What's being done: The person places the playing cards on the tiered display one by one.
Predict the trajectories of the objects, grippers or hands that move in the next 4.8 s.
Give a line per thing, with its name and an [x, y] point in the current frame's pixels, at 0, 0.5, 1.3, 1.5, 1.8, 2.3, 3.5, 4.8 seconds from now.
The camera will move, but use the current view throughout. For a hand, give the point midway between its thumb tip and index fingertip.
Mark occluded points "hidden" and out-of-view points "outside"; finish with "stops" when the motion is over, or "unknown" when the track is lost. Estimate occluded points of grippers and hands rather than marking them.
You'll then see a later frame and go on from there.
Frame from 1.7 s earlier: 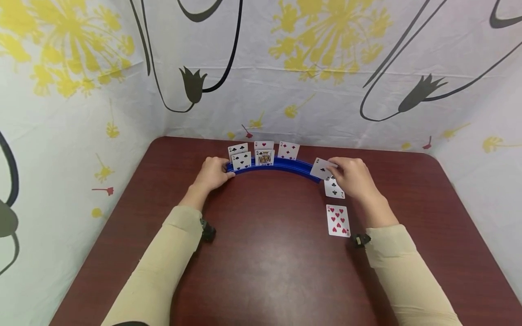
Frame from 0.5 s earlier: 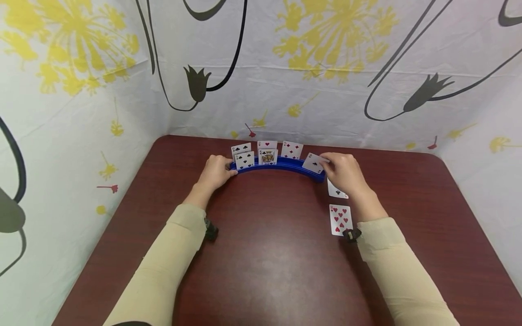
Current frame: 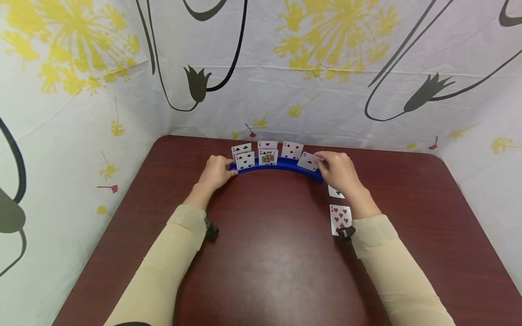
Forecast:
ace of spades card: [308, 161] [303, 161] [295, 160] stops
right hand: [319, 158] [313, 157] [303, 156] [302, 156] [301, 156] [300, 157] [327, 161] [342, 174]

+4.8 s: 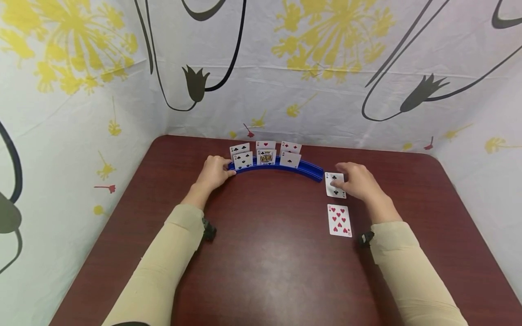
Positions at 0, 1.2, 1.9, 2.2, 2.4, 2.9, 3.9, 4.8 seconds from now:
three of clubs card: [335, 185] [338, 180] [337, 168] [337, 163] [334, 161] [325, 156] [316, 159] [317, 159]
right hand: [339, 174] [346, 171] [348, 160] [348, 156] [346, 154] [338, 150] [325, 155] [335, 166]

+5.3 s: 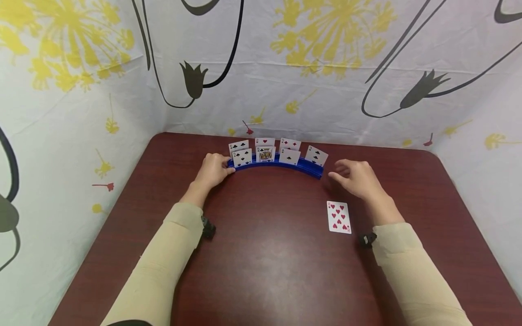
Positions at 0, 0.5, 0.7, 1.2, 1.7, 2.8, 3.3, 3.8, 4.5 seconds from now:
eight of hearts card: [338, 216] [338, 216] [338, 216] [338, 216] [338, 216] [341, 214] [339, 195] [337, 182] [331, 170]
right hand: [337, 170] [341, 177] [342, 180] [343, 190] [342, 205] [347, 213] [347, 190] [346, 177] [342, 167]

